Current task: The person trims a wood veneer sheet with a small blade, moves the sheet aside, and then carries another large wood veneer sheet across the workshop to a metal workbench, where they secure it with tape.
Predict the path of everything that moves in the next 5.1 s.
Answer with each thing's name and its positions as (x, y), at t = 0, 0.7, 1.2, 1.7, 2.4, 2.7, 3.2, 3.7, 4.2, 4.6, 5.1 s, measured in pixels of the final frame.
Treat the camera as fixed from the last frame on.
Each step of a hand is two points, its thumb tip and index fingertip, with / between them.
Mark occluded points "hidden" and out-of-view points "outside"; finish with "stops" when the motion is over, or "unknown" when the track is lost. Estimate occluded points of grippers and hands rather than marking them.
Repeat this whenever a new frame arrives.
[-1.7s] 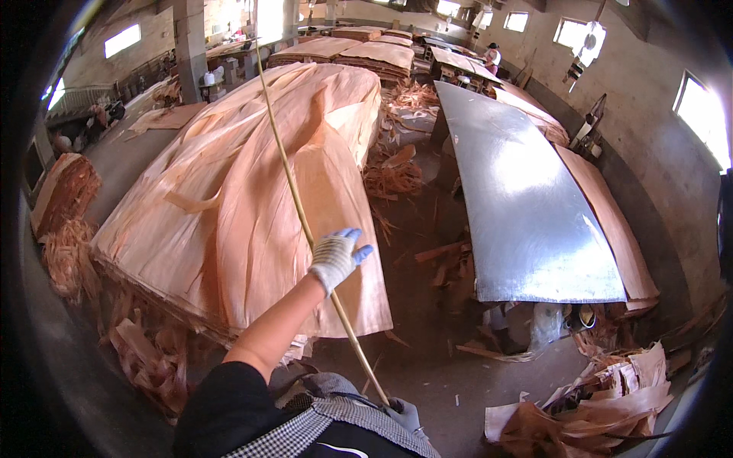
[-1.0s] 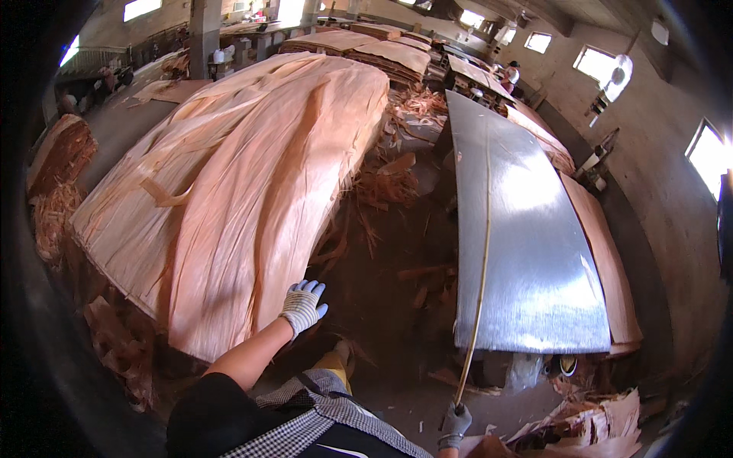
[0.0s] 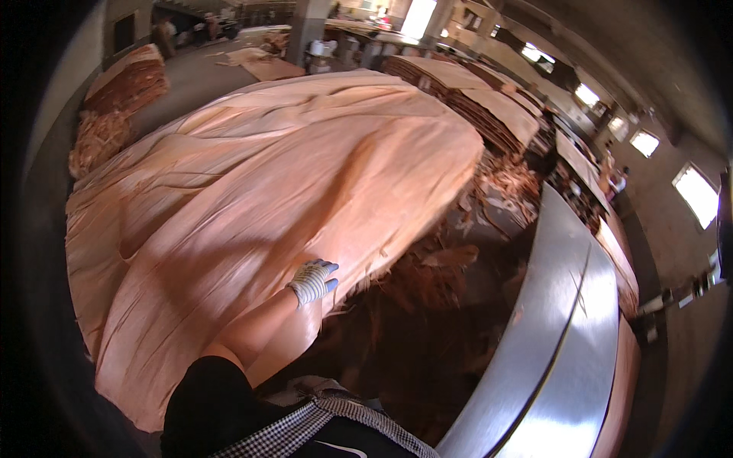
wide wood veneer sheet: (281, 223) (328, 223) (328, 227) (341, 226) (364, 206) (369, 209) (392, 202) (413, 205) (422, 210) (428, 209) (360, 229)
small black-handled blade: hidden hidden (372, 125) (379, 110) (392, 118) (395, 110) (397, 119) (415, 114) (427, 111) (446, 103) hidden
left hand: (335, 282)/(335, 268) (257, 171)/(245, 160) (275, 185)/(271, 186) (266, 213)/(268, 215) (357, 139)/(345, 129) (371, 128)/(360, 125) (402, 132)/(395, 131) (433, 140)/(417, 142) (433, 153)/(430, 154) (442, 161)/(439, 163) (410, 197)/(404, 203)
right hand: (472, 442)/(470, 443) (448, 204)/(447, 200) (373, 125)/(367, 122) (356, 114)/(353, 114) (392, 117)/(388, 112) (394, 108)/(395, 111) (399, 119)/(394, 122) (403, 113)/(399, 114) (428, 112)/(426, 113) (431, 103)/(429, 103) (428, 135)/(420, 133)

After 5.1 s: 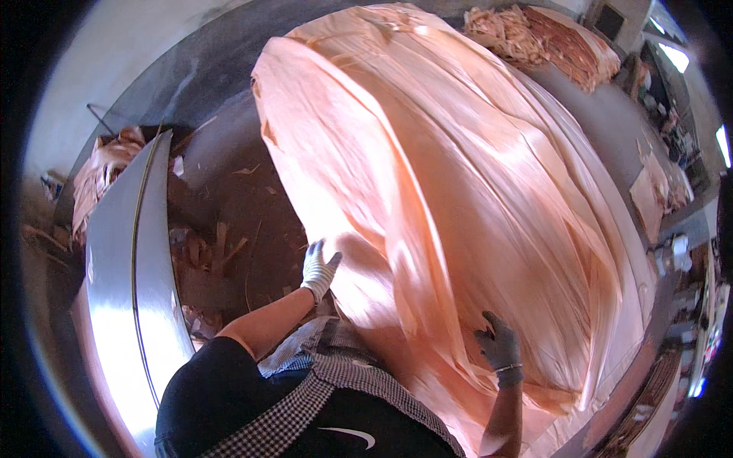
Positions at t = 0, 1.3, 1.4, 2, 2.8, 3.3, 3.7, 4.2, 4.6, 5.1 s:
wide wood veneer sheet: (372, 246) (167, 69) (184, 72) (181, 61) (196, 46) (189, 61) (159, 82) (139, 71) (167, 43) (222, 29)
small black-handled blade: hidden hidden hidden hidden (219, 45) (196, 54) (170, 64) (197, 52) (221, 44) (255, 34)
left hand: (335, 255)/(322, 239) (178, 91)/(196, 85) (174, 88)/(194, 82) (177, 73)/(185, 70) (162, 69)/(166, 67) (147, 84)/(150, 82) (121, 102)/(121, 102) (116, 76)/(116, 74) (159, 50)/(160, 50) (227, 45)/(232, 38)
right hand: (479, 333)/(486, 317) (209, 127)/(223, 101) (209, 116)/(225, 93) (226, 102)/(234, 99) (209, 50)/(210, 48) (184, 59)/(185, 57) (157, 71)/(158, 71) (162, 50)/(164, 48) (210, 39)/(213, 36) (243, 39)/(245, 39)

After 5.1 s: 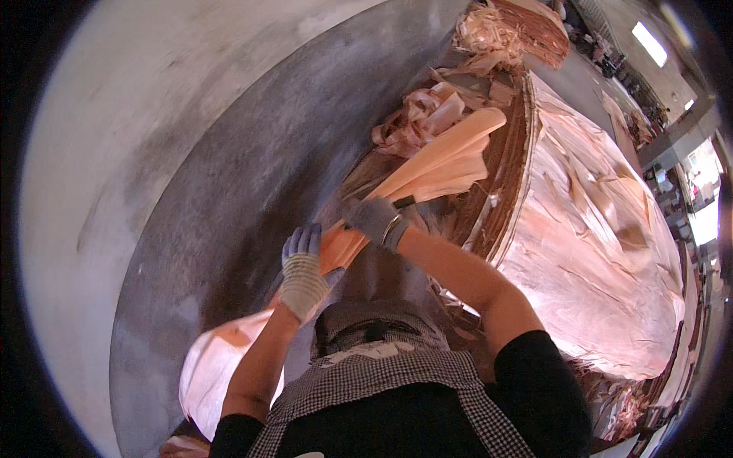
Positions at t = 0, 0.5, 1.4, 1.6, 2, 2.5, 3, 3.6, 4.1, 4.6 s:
long bamboo stick: outside outside outside outside outside (573, 383) (606, 282) (615, 204) (606, 221) (611, 220)
wide wood veneer sheet: (332, 252) (382, 136) (387, 305) stops
split wood veneer sheet: (590, 235) (590, 235) (590, 235) (590, 235) (590, 235) (590, 235) (590, 235) (597, 211) (594, 186) (598, 198)
small black-handled blade: (400, 204) hidden hidden hidden hidden (465, 360) hidden hidden hidden hidden
left hand: (328, 265)/(315, 235) (325, 161)/(322, 161) (410, 232)/(413, 228) (387, 238)/(389, 235) (435, 274)/(435, 269) (500, 232)/(503, 231) (543, 159)/(551, 153) (540, 144)/(541, 142) (559, 134)/(571, 131) (571, 200)/(570, 202)
right hand: (353, 222)/(350, 216) (437, 214)/(437, 204) outside outside outside (497, 362)/(503, 364) (519, 265)/(519, 272) (545, 203)/(551, 213) (528, 203)/(538, 216) (508, 217)/(516, 234)

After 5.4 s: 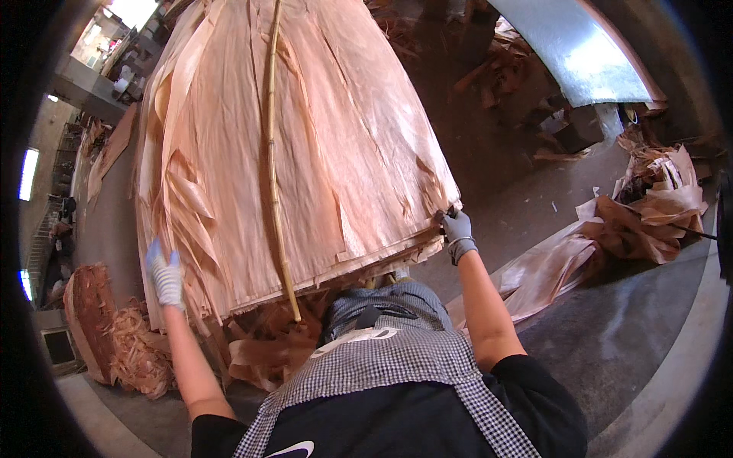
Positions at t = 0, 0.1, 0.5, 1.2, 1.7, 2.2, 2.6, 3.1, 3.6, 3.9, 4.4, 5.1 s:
long bamboo stick: (271, 143) (271, 143) (271, 143) (271, 143) (278, 293) (257, 184) (204, 176) (266, 299) (235, 317) (235, 317) (181, 235) (310, 132)
split wood veneer sheet: (281, 149) (281, 149) (304, 135) (322, 128) (258, 132) (240, 141) (192, 152) (192, 171) (178, 200) (179, 205) (148, 228) (181, 192)
small black-handled blade: hidden hidden (462, 244) hidden hidden (344, 326) hidden hidden hidden hidden (266, 310) (464, 302)
left hand: (175, 258)/(158, 243) (205, 239)/(196, 220) (357, 210)/(357, 189) (355, 134)/(337, 126) (205, 153)/(216, 154) (223, 187)/(233, 186) (257, 197)/(255, 196) (175, 262)/(168, 261) (251, 259)/(234, 234) (220, 261)/(216, 240) (193, 311)/(208, 297) (263, 318)/(269, 312)
right hand: (438, 215)/(439, 214) (439, 214)/(441, 213) (431, 210)/(438, 210) (351, 254)/(347, 231) (315, 302)/(309, 295) (336, 304)/(337, 291) (306, 305)/(308, 301) (308, 294)/(309, 287) (264, 319)/(264, 292) (273, 320)/(274, 300) (232, 258)/(242, 263) (442, 256)/(449, 256)

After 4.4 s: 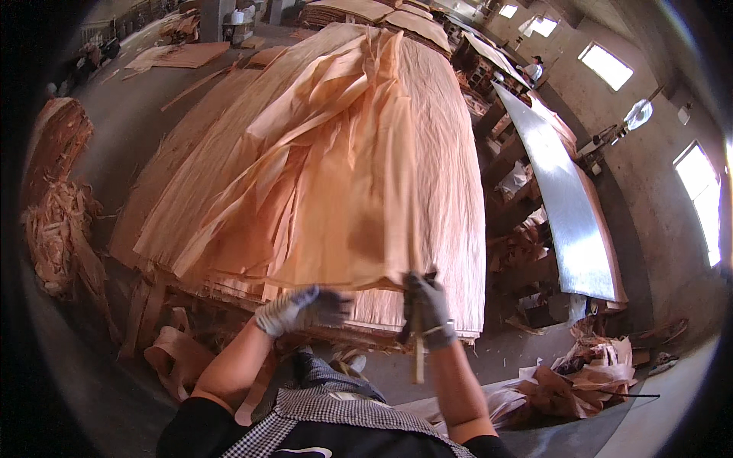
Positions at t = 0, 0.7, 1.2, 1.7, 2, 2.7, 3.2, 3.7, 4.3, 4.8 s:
long bamboo stick: (412, 229) (516, 242) (565, 276) (595, 257) (617, 261) (631, 248) (628, 243) (617, 246) (609, 249) (618, 249)
split wood veneer sheet: (326, 177) (413, 193) (474, 233) (553, 240) (580, 235) (606, 229) (604, 224) (589, 226) (575, 228) (581, 228)
small black-handled blade: (407, 330) (511, 373) (543, 386) (579, 361) (599, 343) (618, 304) (618, 297) (606, 299) (600, 295) (607, 296)
left hand: (318, 290)/(342, 288) (373, 337)/(377, 335) (442, 342)/(446, 340) (576, 324)/(573, 318) (587, 308)/(584, 306) (615, 275)/(614, 271) (606, 267)/(603, 265) (586, 279)/(584, 280) (567, 279)/(561, 280) (568, 283)/(567, 284)
right hand: (409, 275)/(406, 283) (512, 341)/(514, 343) (546, 364)/(547, 360) (582, 343)/(583, 340) (602, 327)/(602, 325) (622, 288)/(621, 288) (619, 282)/(620, 284) (606, 288)/(606, 289) (602, 281)/(600, 284) (606, 286)/(606, 288)

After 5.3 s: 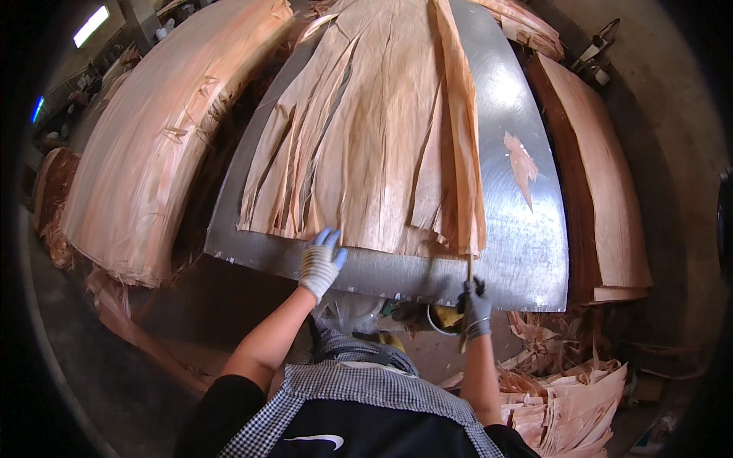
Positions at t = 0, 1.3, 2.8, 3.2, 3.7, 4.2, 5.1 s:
long bamboo stick: (472, 160) (481, 172) stops
small black-handled blade: (462, 302) hidden (428, 378) hidden hidden hidden (198, 198)
strip of tape: hidden hidden hidden hidden hidden (357, 352) (193, 196)
left hand: (346, 252)/(336, 231) (306, 362)/(304, 346) (426, 326)/(430, 330) (441, 322)/(451, 310) (452, 318)/(461, 311) (307, 369)/(315, 343) (178, 221)/(183, 208)
right hand: (468, 283)/(475, 278) (386, 338)/(384, 331) (434, 347)/(431, 348) (461, 318)/(463, 318) (528, 407)/(533, 406) (303, 361)/(306, 352) (200, 172)/(201, 173)

